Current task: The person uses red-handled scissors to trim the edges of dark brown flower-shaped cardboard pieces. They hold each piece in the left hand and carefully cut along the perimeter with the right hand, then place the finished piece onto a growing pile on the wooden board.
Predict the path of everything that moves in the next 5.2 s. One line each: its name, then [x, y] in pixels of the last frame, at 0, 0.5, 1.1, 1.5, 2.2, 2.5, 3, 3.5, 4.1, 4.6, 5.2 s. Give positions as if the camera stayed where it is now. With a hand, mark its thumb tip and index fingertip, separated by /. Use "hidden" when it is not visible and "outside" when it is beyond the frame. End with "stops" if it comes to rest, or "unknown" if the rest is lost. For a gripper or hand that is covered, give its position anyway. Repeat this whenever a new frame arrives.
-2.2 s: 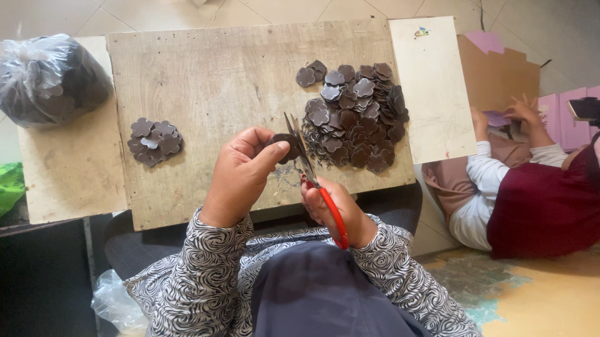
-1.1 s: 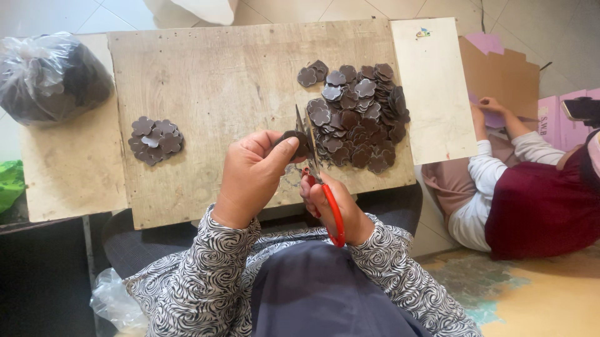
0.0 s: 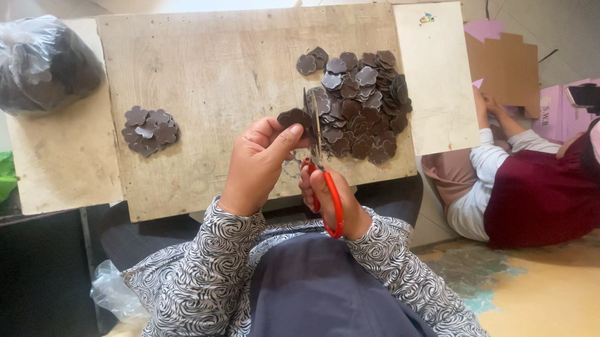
dark brown flower-shaped cardboard piece: [294, 124] [297, 128] [297, 129] [305, 126] [310, 124] [307, 125] [303, 128] [303, 128] [297, 125] stops
left hand: [295, 129]/[299, 131] [299, 132]/[304, 133] [299, 134]/[304, 138] [306, 130]/[311, 131] [314, 130]/[318, 132] [309, 135]/[310, 141] [306, 136]/[309, 140] [304, 135]/[308, 139] [297, 133]/[304, 136] [295, 131]/[301, 136] [296, 135]/[299, 141]

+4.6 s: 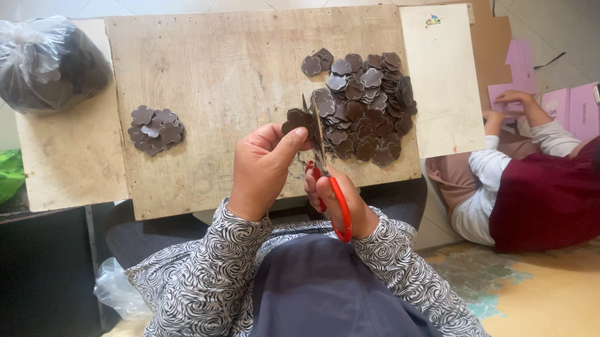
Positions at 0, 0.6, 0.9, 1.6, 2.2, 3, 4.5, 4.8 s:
dark brown flower-shaped cardboard piece: [298, 123] [299, 125] [297, 126] [293, 126] [295, 130] [298, 131] [309, 139] [310, 143]
left hand: [299, 132]/[305, 137] [300, 136]/[303, 142] [298, 135]/[301, 141] [293, 135]/[295, 138] [297, 138]/[294, 152] [299, 140]/[298, 145] [305, 146]/[307, 144] [311, 146]/[311, 148]
right hand: [325, 177]/[308, 185] [321, 185]/[305, 187] [324, 184]/[311, 194] [319, 186]/[313, 194] [320, 191]/[310, 194] [320, 193]/[304, 191] [336, 201]/[303, 193] [334, 192]/[306, 190]

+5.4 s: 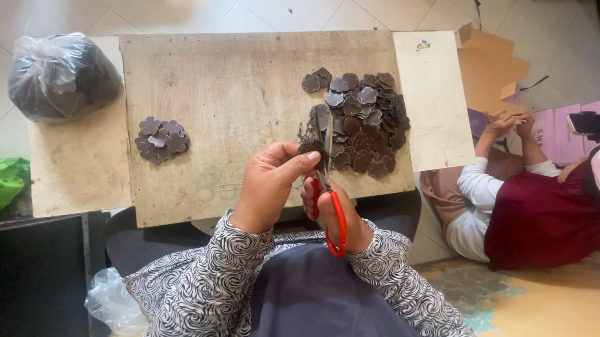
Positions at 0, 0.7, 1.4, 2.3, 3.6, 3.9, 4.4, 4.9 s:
red-handled scissors: [325, 183] [323, 182] [321, 180] [278, 114] [256, 113] [278, 101] [372, 140] [345, 153]
dark brown flower-shaped cardboard piece: [312, 154] [308, 150] [301, 146] [342, 187] [338, 204] [315, 158] [317, 149] [304, 128]
left hand: [311, 155]/[311, 159] [307, 151]/[310, 150] [300, 149]/[303, 149] [346, 195]/[353, 179] [340, 211]/[342, 203] [311, 169]/[315, 151] [314, 161]/[321, 133] [299, 141]/[301, 130]
right hand: [328, 197]/[305, 193] [322, 189]/[305, 192] [322, 189]/[310, 203] [292, 138]/[306, 113] [273, 121]/[287, 98] [290, 127]/[309, 103] [329, 161]/[345, 154] [317, 178]/[322, 162]

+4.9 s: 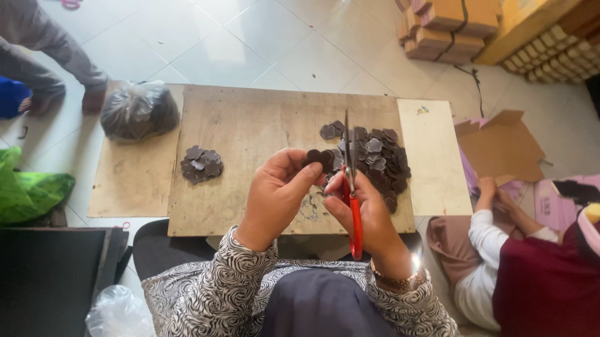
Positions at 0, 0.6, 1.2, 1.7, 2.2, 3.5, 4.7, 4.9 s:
red-handled scissors: [351, 183] [331, 203] [333, 204] [333, 205] stops
dark brown flower-shaped cardboard piece: [319, 160] [314, 161] [317, 170] [317, 171] [313, 172] [314, 170] [317, 176] [316, 176]
left hand: [314, 170]/[317, 162] [312, 169]/[309, 168] [316, 177]/[314, 177] [316, 177]/[313, 178] [316, 179]/[312, 178] [315, 181]/[302, 161] [316, 185]/[311, 182] [317, 184]/[313, 182]
right hand: [326, 200]/[331, 189] [325, 218]/[314, 207] [330, 219]/[318, 214] [328, 220]/[318, 218] [329, 220]/[322, 223] [328, 221]/[321, 221] [329, 222]/[318, 224] [329, 221]/[316, 223]

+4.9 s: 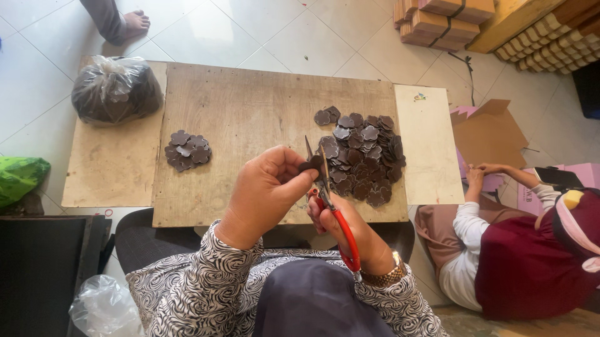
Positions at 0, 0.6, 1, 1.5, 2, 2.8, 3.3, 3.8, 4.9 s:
dark brown flower-shaped cardboard piece: [312, 166] [310, 166] [311, 167] [315, 171] [314, 171] [316, 179] [310, 175] [317, 174] [311, 168]

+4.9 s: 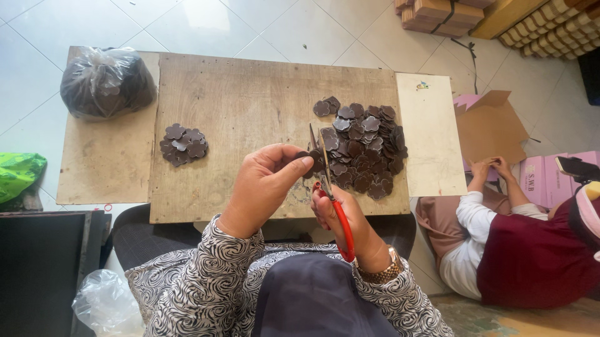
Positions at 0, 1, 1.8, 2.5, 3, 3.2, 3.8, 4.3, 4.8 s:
red-handled scissors: [329, 191] [323, 192] [320, 193] [323, 192] [321, 193] [320, 193] [321, 193] [338, 183] [348, 185]
dark brown flower-shaped cardboard piece: [310, 162] [296, 157] [294, 152] [300, 154] [297, 154] [297, 153] [295, 153] [260, 146] [190, 136]
left hand: [306, 162]/[309, 162] [299, 157]/[302, 156] [300, 158]/[298, 145] [304, 160]/[294, 148] [301, 160]/[292, 147] [301, 160]/[291, 146] [298, 159]/[290, 147] [263, 148]/[259, 143] [284, 199]/[245, 154]
right hand: [323, 199]/[318, 209] [315, 199]/[317, 213] [317, 203]/[314, 214] [321, 202]/[316, 215] [319, 202]/[317, 215] [318, 201]/[314, 214] [323, 206]/[312, 216] [336, 187]/[325, 201] [342, 189]/[335, 199]

